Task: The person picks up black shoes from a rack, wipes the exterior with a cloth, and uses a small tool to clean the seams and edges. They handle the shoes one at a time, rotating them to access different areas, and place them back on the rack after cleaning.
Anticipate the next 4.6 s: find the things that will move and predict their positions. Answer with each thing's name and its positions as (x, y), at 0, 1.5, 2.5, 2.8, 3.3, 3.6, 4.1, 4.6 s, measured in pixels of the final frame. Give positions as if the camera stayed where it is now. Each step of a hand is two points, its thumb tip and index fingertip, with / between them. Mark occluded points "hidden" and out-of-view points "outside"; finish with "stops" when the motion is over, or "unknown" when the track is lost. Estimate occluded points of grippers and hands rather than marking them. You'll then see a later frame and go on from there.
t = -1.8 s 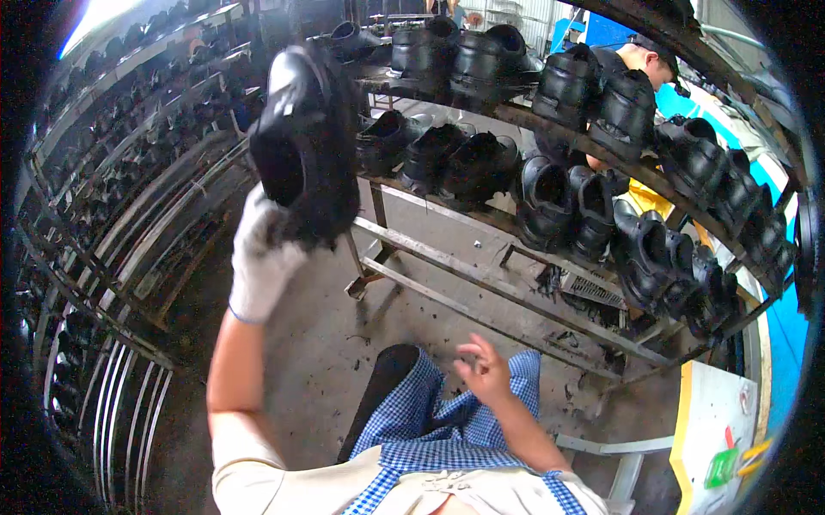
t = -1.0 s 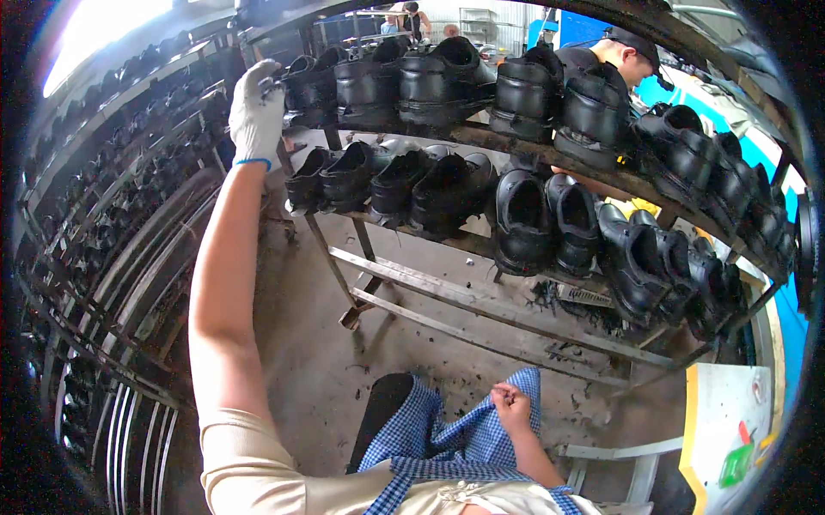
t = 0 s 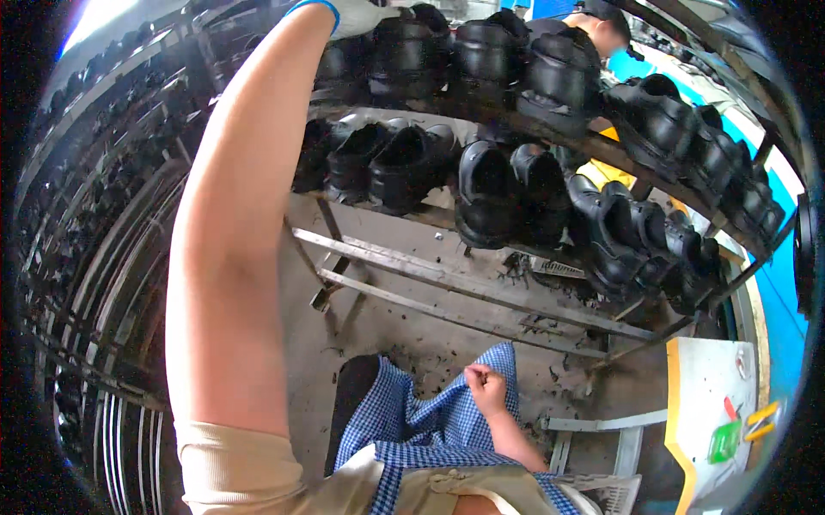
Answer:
pair of black shoes: (380, 61) (361, 320) (377, 358) (376, 363) (362, 353) (362, 351) (354, 346) (336, 340)
small blade tool with yellow grip: (482, 377) (457, 348) (413, 349) (429, 340) (480, 348) (458, 379) (442, 369) (416, 354)
left hand: (368, 18)/(364, 16) (316, 368)/(320, 357) (318, 390)/(320, 380) (319, 391)/(318, 381) (312, 391)/(311, 379) (316, 391)/(317, 376) (302, 394)/(310, 378) (300, 394)/(303, 379)
right hand: (466, 371)/(468, 371) (444, 351)/(432, 333) (440, 338)/(443, 320) (440, 338)/(440, 327) (448, 365)/(451, 357) (442, 382)/(437, 374) (436, 379)/(434, 355) (450, 378)/(422, 360)

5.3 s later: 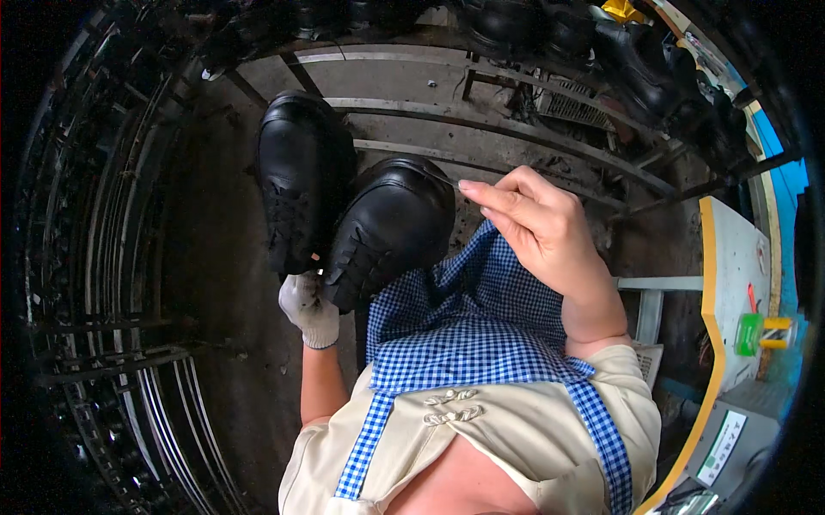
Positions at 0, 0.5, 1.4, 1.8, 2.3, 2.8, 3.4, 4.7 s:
pair of black shoes: (348, 206) (348, 206) (355, 220) (332, 188) outside outside outside outside
small blade tool with yellow grip: (454, 184) (444, 181) (445, 232) (488, 191) (482, 235) (486, 233) (497, 234) (505, 234)
left hand: (324, 271)/(315, 260) (323, 269)/(312, 255) (309, 285)/(315, 268) (279, 261)/(282, 250) unknown
right hand: (489, 211)/(466, 185) (482, 210)/(456, 185) (477, 234)/(478, 215) (482, 203)/(487, 186) (472, 234)/(480, 227) (474, 232)/(479, 229) (483, 230)/(489, 229) (492, 230)/(499, 231)

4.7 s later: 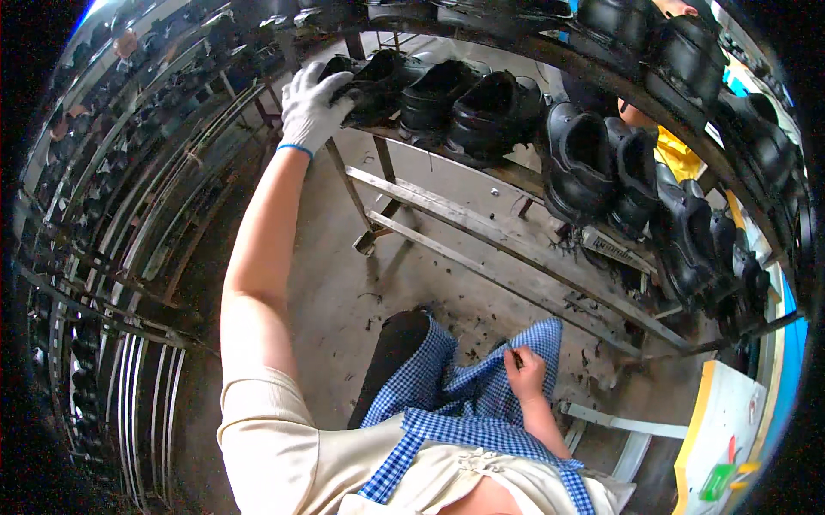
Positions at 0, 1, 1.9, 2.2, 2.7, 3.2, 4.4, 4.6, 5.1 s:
pair of black shoes: (363, 88) (354, 105) (340, 198) (395, 307) (398, 334) (393, 352) (388, 345) (346, 301) (331, 127)
small blade tool with yellow grip: (517, 359) (517, 359) (528, 345) (518, 341) (494, 331) (450, 311) (529, 302) (504, 323) (505, 330)
left hand: (340, 99)/(343, 72) (359, 77)/(336, 80) (308, 257)/(298, 238) (350, 349)/(350, 321) (371, 365)/(363, 337) (343, 367)/(346, 341) (324, 353)/(334, 331) (309, 331)/(304, 305) (295, 131)/(284, 122)
right hand: (506, 353)/(512, 355) (508, 352)/(515, 356) (515, 338)/(515, 342) (447, 322)/(462, 286) (427, 354)/(440, 327) (437, 315)/(429, 297) (500, 327)/(508, 322) (499, 325)/(503, 317) (497, 329)/(503, 326)

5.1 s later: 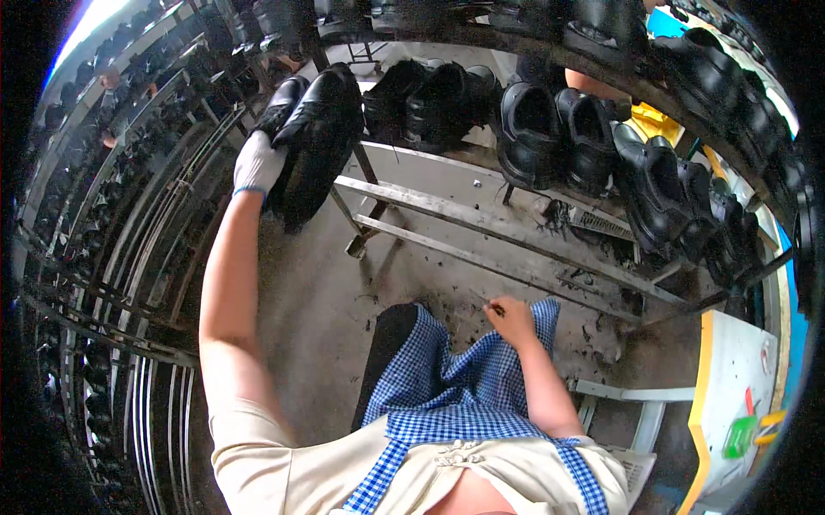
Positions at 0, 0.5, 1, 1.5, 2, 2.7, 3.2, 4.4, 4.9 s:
pair of black shoes: (309, 139) (329, 99) stops
pair of black shoes: (425, 103) (425, 103) (425, 103) (425, 106) (415, 177) (384, 287) (385, 294) (389, 303) (398, 313)
small blade tool with yellow grip: (494, 308) (491, 309) (496, 307) (496, 305) (511, 302) (461, 283) (453, 334) (462, 339) (460, 271)
left hand: (278, 147)/(267, 139) (316, 77)/(305, 71) (405, 82)/(391, 78) (411, 101)/(409, 99) (361, 208)/(355, 196) (358, 326)/(352, 301) (346, 327)/(351, 302) (344, 329)/(345, 305) (351, 339)/(358, 316)
right hand: (486, 308)/(492, 305) (482, 307)/(488, 307) (486, 305)/(491, 305) (486, 303)/(492, 304) (500, 298)/(502, 297) (469, 287)/(449, 270) (480, 322)/(483, 302) (479, 327)/(481, 315) (457, 269)/(442, 255)

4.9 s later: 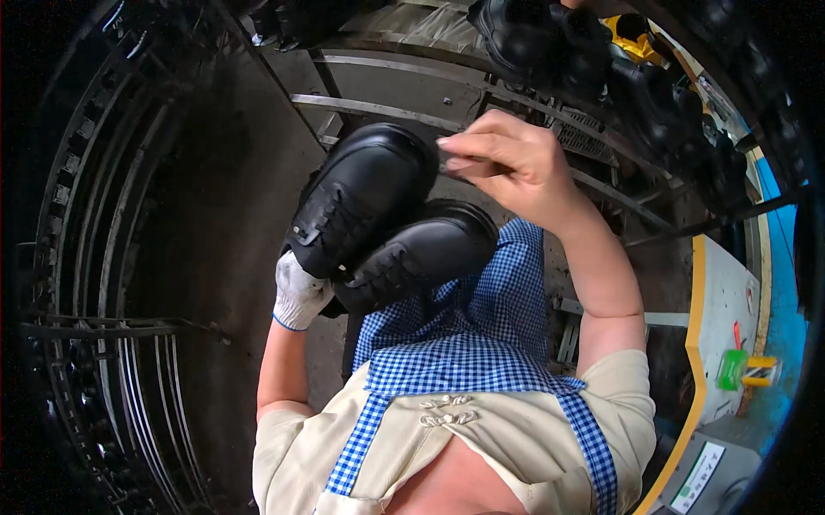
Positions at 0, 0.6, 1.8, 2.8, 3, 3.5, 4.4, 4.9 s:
pair of black shoes: (387, 229) (396, 238) (385, 18) (383, 7) stops
pair of black shoes: (544, 46) (544, 46) (544, 46) (523, 43) (525, 43) (495, 162) (402, 213) (389, 218)
small blade tool with yellow grip: (467, 166) (438, 207) (479, 231) (594, 204) (651, 128) (622, 164) (515, 273) (479, 252)
left hand: (337, 265)/(343, 237) (342, 271)/(352, 242) (355, 6)/(340, 6) (530, 28)/(503, 13) (510, 35)/(502, 27) (424, 205)/(447, 163) (354, 248)/(354, 209) (343, 254)/(343, 220)
right hand: (461, 166)/(446, 147) (473, 180)/(477, 168) (465, 232)/(467, 231) (575, 187)/(599, 176) (641, 131)/(668, 112) (560, 195)/(568, 152) (527, 238)/(520, 225) (506, 244)/(509, 227)

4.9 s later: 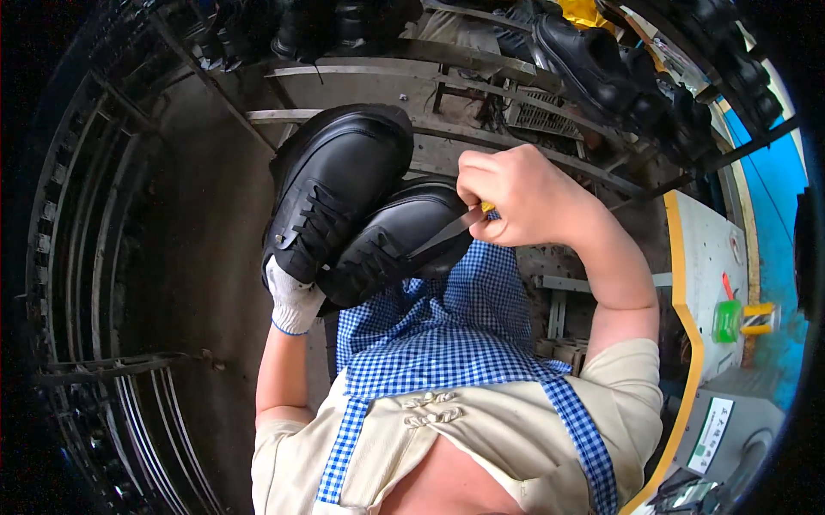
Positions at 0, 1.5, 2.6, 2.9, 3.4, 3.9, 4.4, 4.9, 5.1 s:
pair of black shoes: (365, 212) (380, 240) (456, 32) (463, 29) (476, 23) stops
single black shoe: (583, 71) (583, 71) (583, 71) (583, 71) (585, 64) (580, 92) (579, 109) (571, 107) (572, 110)
small blade tool with yellow grip: (454, 228) (434, 213) (507, 122) (523, 73) (613, 100) (633, 128) (587, 104) (572, 106) (586, 92)
left hand: (325, 252)/(320, 219) (341, 263)/(344, 235) (445, 16)/(434, 16) (469, 4)/outside (552, 155)/(557, 115) (569, 125)/(585, 126) (581, 182)/(545, 138) (571, 174)/(564, 156) (571, 177)/(550, 145)
right hand: (479, 217)/(479, 200) (458, 183)/(462, 171) (466, 114)/(512, 70) (497, 79)/(512, 64) (601, 90)/(616, 80) (613, 130)/(617, 121) (584, 111)/(587, 103) (574, 117)/(580, 113) (582, 110)/(587, 104)

